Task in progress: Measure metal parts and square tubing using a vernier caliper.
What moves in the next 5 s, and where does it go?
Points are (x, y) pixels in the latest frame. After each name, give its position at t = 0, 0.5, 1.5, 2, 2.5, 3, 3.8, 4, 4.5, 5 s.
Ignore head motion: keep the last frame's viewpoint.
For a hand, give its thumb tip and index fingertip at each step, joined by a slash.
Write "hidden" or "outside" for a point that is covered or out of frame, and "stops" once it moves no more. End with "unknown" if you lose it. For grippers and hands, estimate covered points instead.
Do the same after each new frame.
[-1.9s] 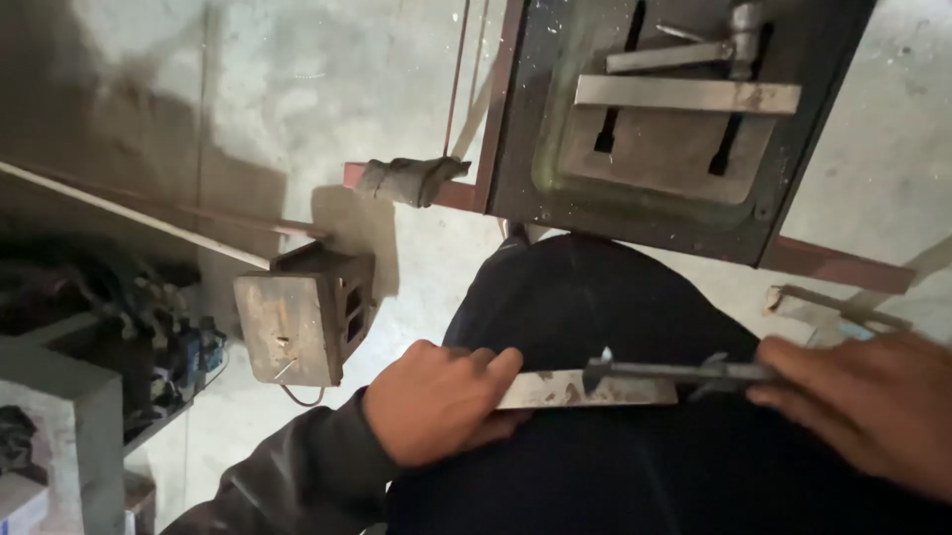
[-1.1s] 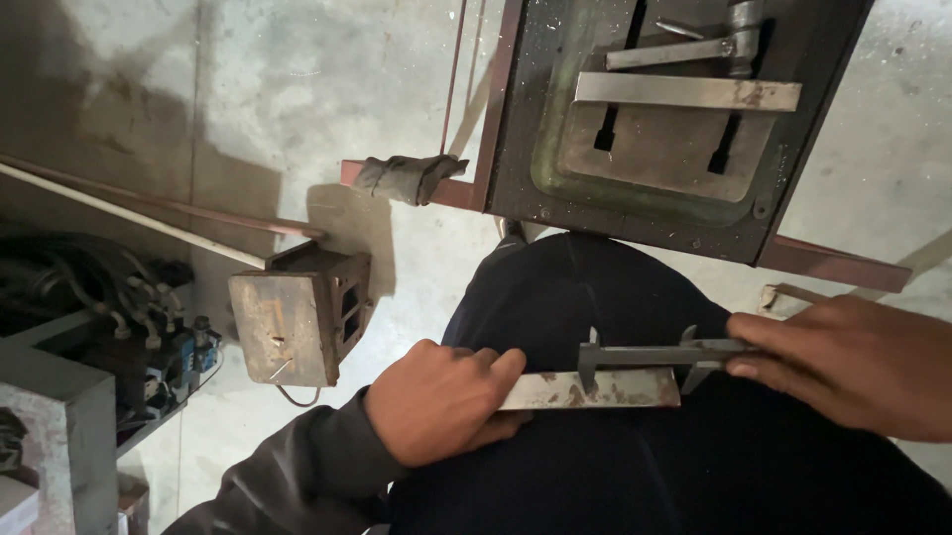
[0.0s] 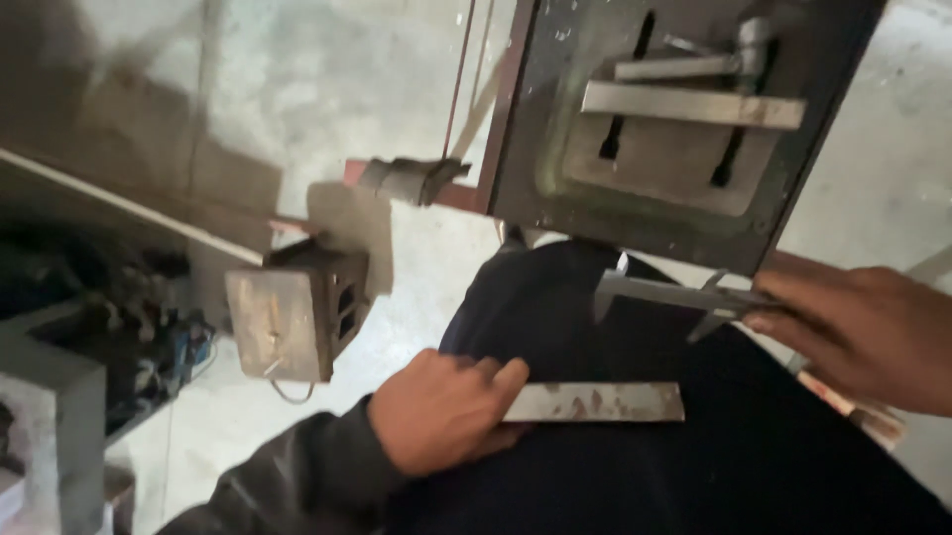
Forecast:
steel vernier caliper: (711, 300) (701, 358) (697, 360) (690, 353) (701, 352) (693, 352) (670, 176) (686, 112) outside outside
square steel tube with rust spots: (556, 403) (558, 398) (556, 394) (556, 395) (556, 392) (555, 395) (533, 311) (527, 304) (482, 289) (374, 251)
left hand: (510, 426)/(501, 377) (518, 425)/(495, 382) (515, 426)/(494, 379) (517, 424)/(493, 383) (519, 425)/(492, 383) (519, 424)/(491, 385) (478, 343)/(432, 302) (445, 356)/(388, 298) (386, 349)/(304, 311) (273, 310)/(165, 267)
right hand: (768, 324)/(756, 318) (765, 375)/(751, 357) (757, 376)/(756, 365) (741, 363)/(752, 366) (756, 367)/(755, 362) (746, 367)/(747, 357) (699, 241)/(678, 187) (674, 204)/(666, 174) (717, 181)/(656, 111) (610, 155)/(559, 46)

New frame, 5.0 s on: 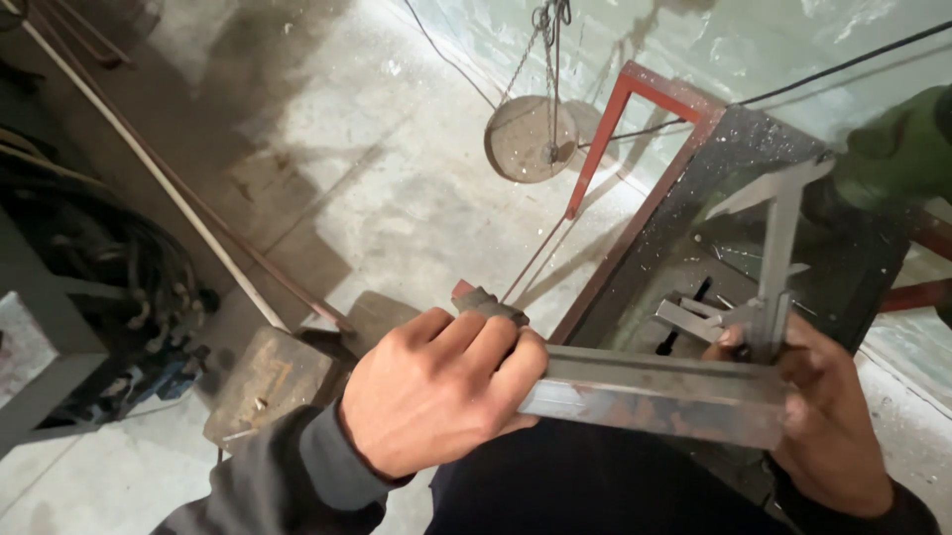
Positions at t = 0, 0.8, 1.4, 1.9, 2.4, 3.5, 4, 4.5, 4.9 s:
steel vernier caliper: (775, 279) (822, 239) (685, 192) (705, 226) (830, 436) (800, 421) (785, 447) (794, 434) (796, 432)
square steel tube with rust spots: (607, 389) (583, 298) (541, 235) (563, 252) (694, 394) (705, 359) stops
left hand: (527, 393)/(522, 339) (450, 311)/(448, 261) (462, 251)/(462, 214) (482, 257)/(486, 220) (630, 372)/(644, 346) outside unknown
right hand: (770, 403)/(726, 331) (735, 337)/(761, 272) (625, 258)/(652, 223) (639, 286)/(669, 260) (800, 458)/(804, 463) (815, 476)/(820, 469) (790, 490)/(798, 488) (796, 479)/(804, 471) (797, 470)/(813, 473)

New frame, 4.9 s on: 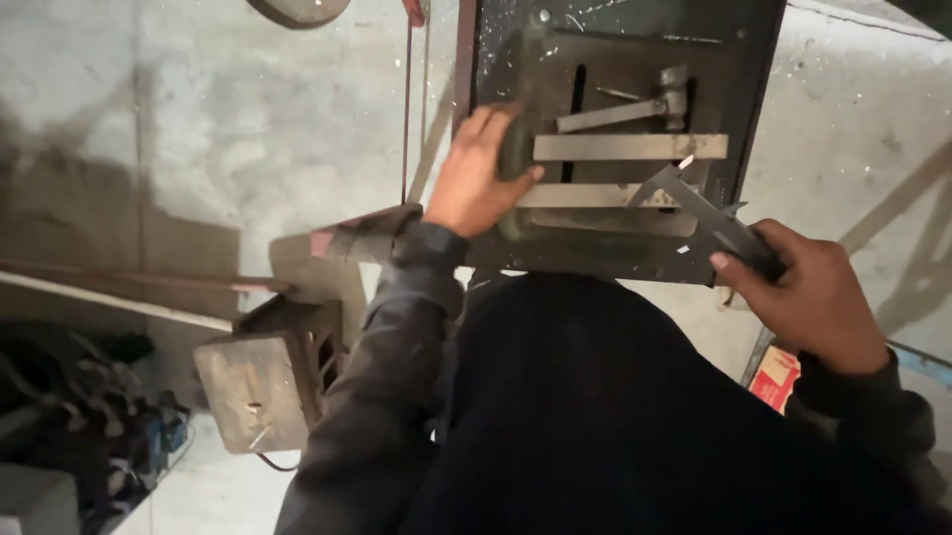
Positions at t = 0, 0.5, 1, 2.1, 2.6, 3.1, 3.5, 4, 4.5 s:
steel vernier caliper: (717, 221) (680, 150) (724, 146) (606, 285) (604, 309) stops
left hand: (534, 175)/(516, 113) (539, 172)/(535, 115) (540, 173)/(549, 134) (468, 311)/(590, 291) (475, 326)/(604, 295) (484, 325)/(613, 289) (479, 335)/(614, 304) (475, 329)/(611, 313) (480, 327)/(615, 311)
right hand: (724, 267)/(741, 258) (709, 187)/(708, 170) (752, 197)/(755, 186) (697, 293)/(667, 236) (690, 328)/(637, 252) (691, 321)/(667, 251) (695, 318)/(670, 255) (690, 320)/(667, 261) (695, 319)/(653, 257)

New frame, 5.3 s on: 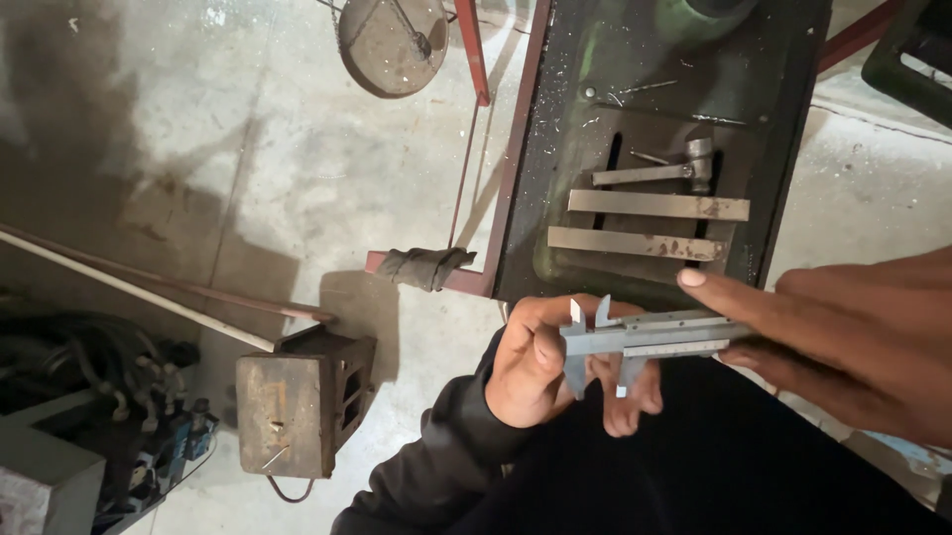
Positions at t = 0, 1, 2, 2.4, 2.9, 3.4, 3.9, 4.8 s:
steel vernier caliper: (652, 337) (656, 344) (655, 343) (652, 358) stops
left hand: (532, 339)/(648, 339) (544, 344)/(664, 332) (634, 387)/(651, 355) (636, 381)/(634, 391) stops
right hand: (753, 368)/(686, 285) (762, 375)/(694, 300) (751, 386)/(690, 302) (756, 399)/(694, 317) (751, 408)/(698, 322) (758, 404)/(701, 317) (748, 405)/(699, 319) (749, 406)/(700, 321)

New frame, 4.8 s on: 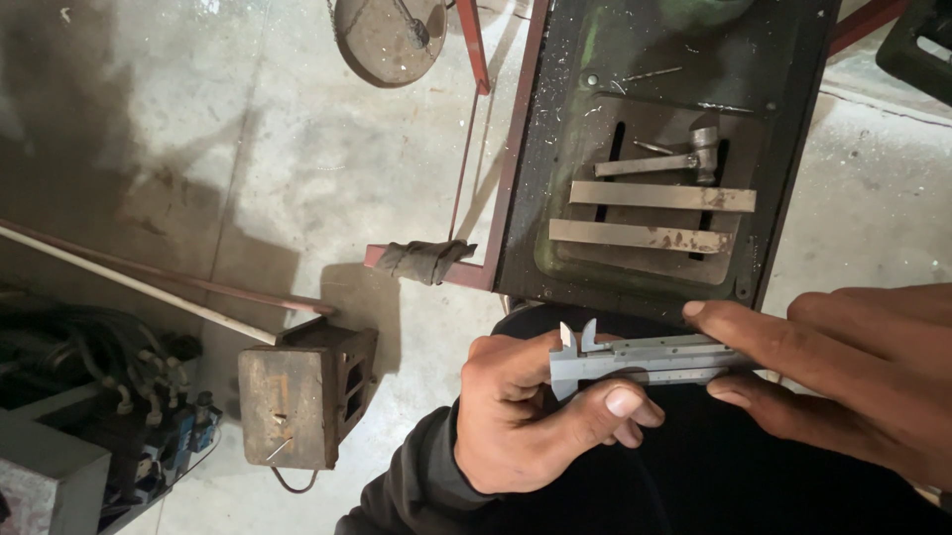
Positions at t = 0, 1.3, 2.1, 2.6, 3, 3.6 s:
steel vernier caliper: (649, 361) (738, 249) (755, 243) (765, 275) (786, 281) (855, 348)
left hand: (634, 391)/(630, 396) (491, 314)/(492, 315) unknown
right hand: (749, 405)/(700, 319) (739, 291)/(753, 252) (762, 280)/(771, 259) (768, 310)/(778, 287) (787, 318)/(800, 292) (859, 340)/(870, 306)

